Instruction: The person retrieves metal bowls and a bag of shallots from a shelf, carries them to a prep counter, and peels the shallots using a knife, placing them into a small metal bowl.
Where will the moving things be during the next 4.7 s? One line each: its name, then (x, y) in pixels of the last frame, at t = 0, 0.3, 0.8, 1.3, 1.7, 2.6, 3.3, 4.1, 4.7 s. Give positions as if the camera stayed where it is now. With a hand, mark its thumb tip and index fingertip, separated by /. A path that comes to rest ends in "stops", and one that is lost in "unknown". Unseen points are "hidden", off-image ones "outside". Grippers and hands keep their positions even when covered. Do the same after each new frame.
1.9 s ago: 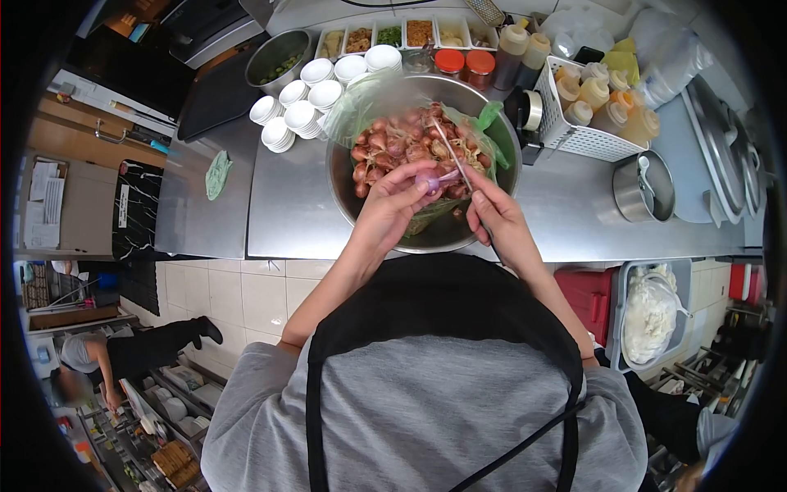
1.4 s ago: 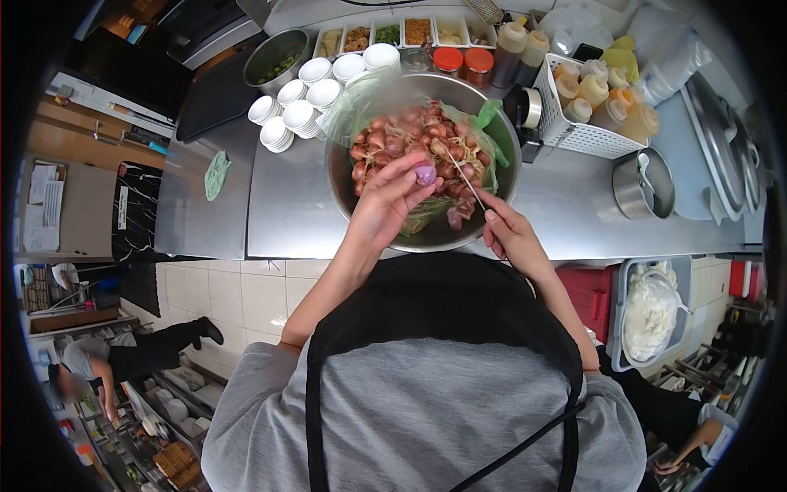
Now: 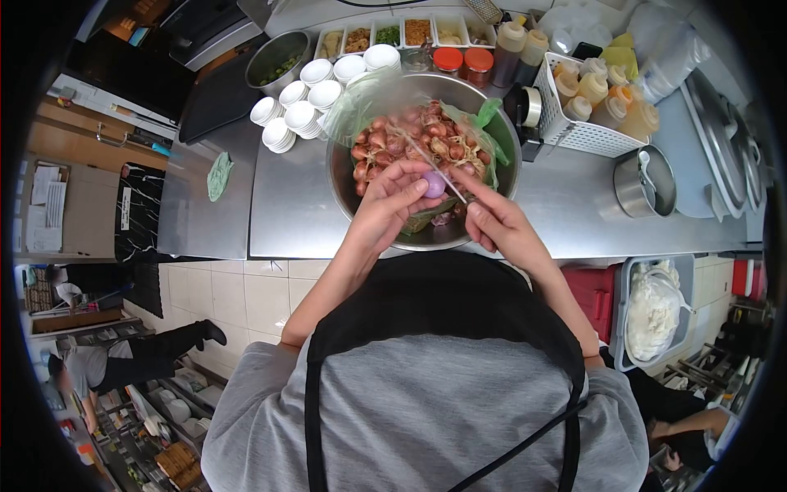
kitchen knife: (445, 180) (452, 181) (478, 187) (468, 192) (469, 160) (476, 160) (426, 177) (442, 160) (421, 174)
round purple shallot: (433, 184) (434, 186) (373, 171) (380, 152) (385, 138) hidden (381, 166) (378, 172) (388, 177)
two-lobed shallot: hidden hidden hidden hidden hidden hidden (398, 153) (401, 156) (415, 164)
left hand: (419, 180)/(429, 168) (422, 185)/(431, 166) (369, 152)/(383, 144) (416, 131)/(407, 121) (406, 138)/(405, 132) (400, 151)/(394, 138) (403, 162)/(394, 144) (395, 163)/(398, 141) (407, 165)/(411, 154)
right hand: (473, 206)/(457, 177) (471, 205)/(455, 177) (495, 209)/(482, 181) (489, 215)/(473, 193) (486, 192)/(475, 163) (491, 185)/(481, 161) (441, 191)/(429, 173) (454, 177)/(446, 153) (440, 199)/(431, 161)

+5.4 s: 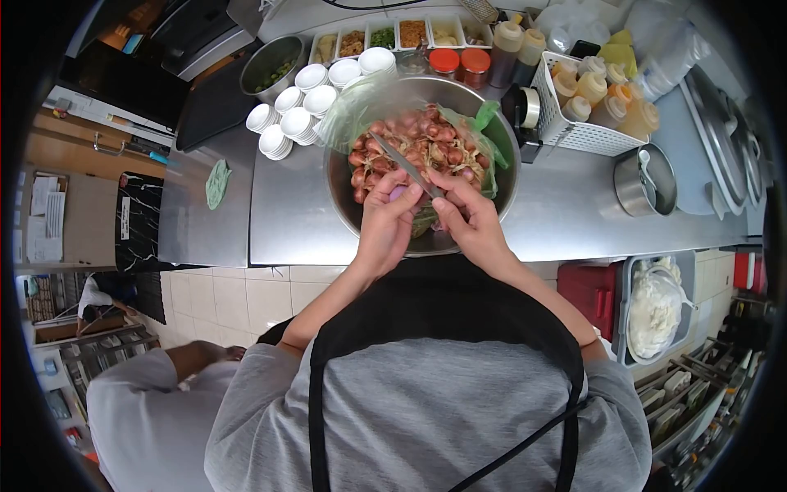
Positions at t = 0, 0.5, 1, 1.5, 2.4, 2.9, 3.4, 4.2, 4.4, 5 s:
kitchen knife: (422, 183) (427, 175) (446, 189) (468, 189) (444, 195) (441, 200) (467, 188) (447, 199) (443, 204) (453, 194)
round purple shallot: (397, 193) (396, 189) (390, 189) (393, 194) (402, 211) (403, 211) (402, 214) (397, 199) stops
two-lobed shallot: (416, 181) (420, 178) (423, 181) (423, 181) (424, 196) stops
left hand: (412, 187)/(413, 171) (421, 185)/(414, 165) (410, 181)/(415, 162) (410, 184)/(418, 166) (406, 188)/(426, 180) (406, 187)/(425, 182) (412, 192)/(430, 182) (422, 200)/(426, 182) stops
right hand: (437, 206)/(431, 179) (443, 200)/(435, 182) (462, 195)/(441, 179) (484, 209)/(473, 184) (464, 213)/(444, 189) (463, 221)/(445, 188) (485, 209)/(468, 182) (465, 214)/(442, 191) (462, 218)/(441, 192) (466, 212)/(449, 184)

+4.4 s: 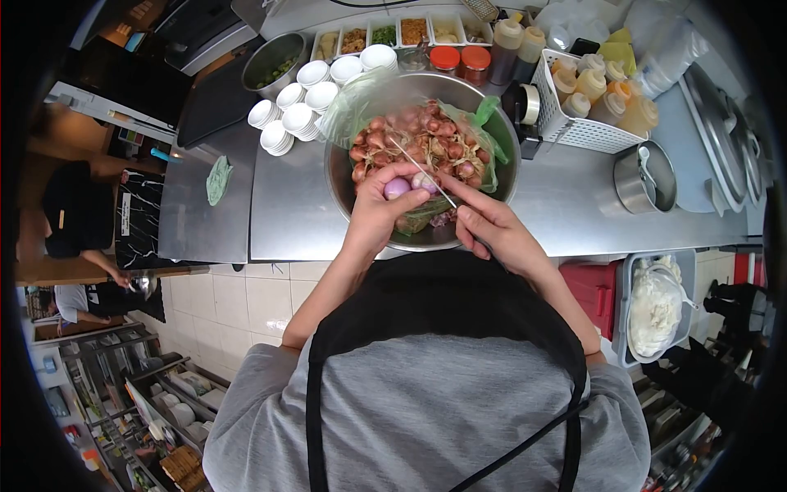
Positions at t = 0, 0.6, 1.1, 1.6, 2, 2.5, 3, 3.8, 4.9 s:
kitchen knife: (444, 194) (454, 185) (452, 187) (459, 175) (444, 187) (449, 187) (457, 184) (435, 192) (441, 194)
left hand: (424, 192)/(422, 169) (422, 191)/(427, 168) (417, 185)/(429, 167) (418, 182)/(426, 163) (422, 183)/(430, 162) (418, 183)/(428, 160) (408, 176)/(425, 162) (406, 171)/(417, 162) (389, 163)/(403, 162)
right hand: (463, 207)/(442, 182) (467, 203)/(450, 175) (464, 208)/(444, 176) (470, 197)/(454, 167) (460, 204)/(441, 175) (470, 198)/(456, 167) (470, 200)/(452, 173) (453, 214)/(444, 172) (457, 209)/(436, 184)

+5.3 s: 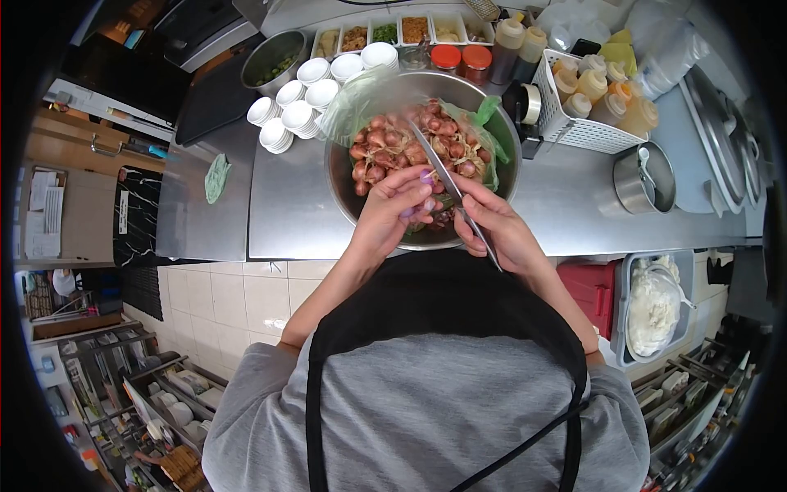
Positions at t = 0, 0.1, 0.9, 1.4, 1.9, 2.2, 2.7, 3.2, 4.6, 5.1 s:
kitchen knife: (453, 189) (444, 187) (453, 179) (448, 193) (451, 190) (436, 193) (451, 188) (452, 187) (444, 189) (449, 198)
round purple shallot: (406, 210) (405, 209) (410, 223) (402, 203) (408, 206) (409, 204) (411, 205) (406, 199) (395, 193) (396, 194)
two-lobed shallot: (425, 184) (426, 186) (437, 204) (419, 185) (424, 186) (426, 186) (431, 179) (430, 177) (424, 181) (423, 183)
left hand: (418, 181)/(429, 170) (420, 182)/(430, 172) (432, 201)/(443, 195) (409, 175)/(420, 168) (412, 175)/(418, 172) (410, 177)/(416, 168) (419, 179)/(421, 167) (415, 179)/(419, 167) (425, 189)/(426, 165) (427, 191)/(428, 170)
right hand: (468, 200)/(446, 181) (461, 209)/(445, 178) (465, 201)/(460, 175) (464, 217)/(451, 181) (460, 205)/(445, 180) (454, 210)/(441, 178) (460, 203)/(447, 173) (463, 205)/(448, 175) stops

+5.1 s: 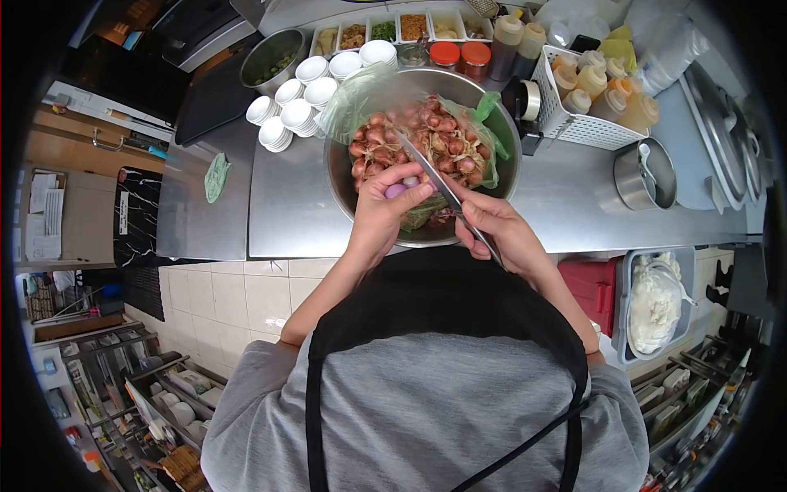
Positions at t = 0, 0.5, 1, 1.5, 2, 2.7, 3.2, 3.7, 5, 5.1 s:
kitchen knife: (449, 194) (449, 187) (453, 184) (458, 174) (446, 181) (463, 169) (464, 184) (436, 186) (444, 177) (442, 179)
left hand: (426, 187)/(427, 166) (429, 190)/(426, 164) (420, 181)/(423, 159) (420, 183)/(414, 159) (424, 183)/(413, 160) (409, 172)/(415, 146) (398, 165)/(415, 150) (407, 174)/(418, 157) (411, 178)/(425, 162) (414, 179)/(426, 161)
right hand: (466, 203)/(441, 181) (464, 202)/(445, 178) (466, 201)/(449, 173) (469, 198)/(453, 168) (464, 203)/(446, 171) (476, 189)/(461, 162) (477, 206)/(464, 175) (456, 208)/(438, 173) stops

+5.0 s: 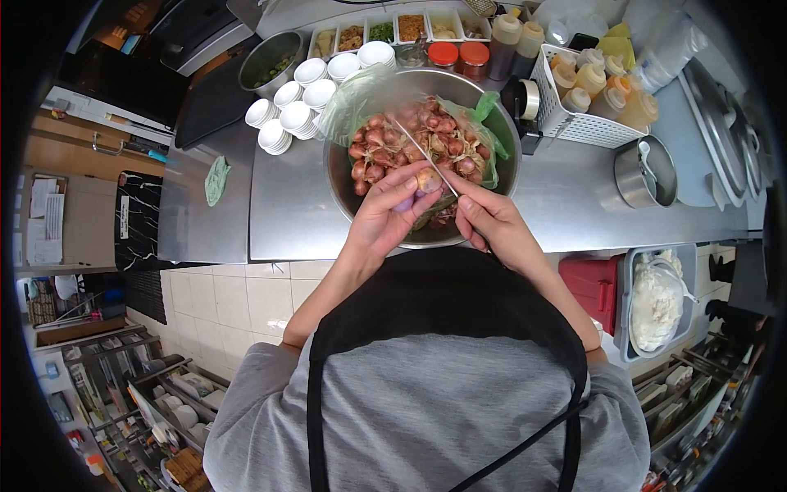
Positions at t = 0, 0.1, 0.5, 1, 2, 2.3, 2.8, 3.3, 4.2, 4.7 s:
kitchen knife: (443, 178) (442, 181) (443, 185) (457, 182) (433, 189) (449, 180) (469, 159) (434, 183) (458, 166) (466, 161)
round purple shallot: (402, 203) (401, 202) (397, 190) (396, 190) (391, 191) (394, 193) (395, 198) (391, 191) (398, 204) (399, 205)
left hand: (410, 180)/(424, 163) (413, 181)/(425, 163) (416, 185)/(427, 165) (422, 188)/(431, 168) (426, 187)/(424, 167) (428, 189)/(425, 168) (414, 179)/(424, 156) stops
right hand: (461, 209)/(443, 171) (460, 209)/(442, 171) (461, 209)/(446, 172) (470, 200)/(449, 177) (455, 217)/(438, 180) (469, 199)/(450, 175) (483, 184)/(469, 154) (458, 208)/(441, 167) (471, 189)/(457, 159) (483, 182)/(471, 151)

